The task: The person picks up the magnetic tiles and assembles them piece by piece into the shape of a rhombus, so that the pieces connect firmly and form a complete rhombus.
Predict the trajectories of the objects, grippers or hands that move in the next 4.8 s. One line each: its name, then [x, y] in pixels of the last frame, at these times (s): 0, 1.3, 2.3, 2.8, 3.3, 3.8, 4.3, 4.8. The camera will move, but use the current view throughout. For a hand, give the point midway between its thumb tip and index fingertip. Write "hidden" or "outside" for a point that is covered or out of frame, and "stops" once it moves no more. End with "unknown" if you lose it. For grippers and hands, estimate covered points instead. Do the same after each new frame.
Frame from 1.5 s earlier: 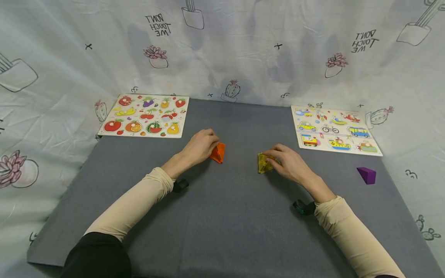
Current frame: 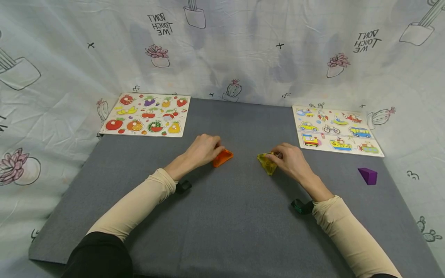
orange translucent magnetic tile pyramid: [222, 158] [222, 157] [234, 160] [238, 162] [239, 162] stops
yellow translucent magnetic tile pyramid: [268, 163] [268, 161] [261, 161] [260, 161] [258, 162] stops
left hand: [219, 150] [217, 156] [229, 161] [233, 162] [235, 163] [237, 164] [233, 163] [233, 163]
right hand: [267, 157] [272, 162] [264, 163] [262, 163] stops

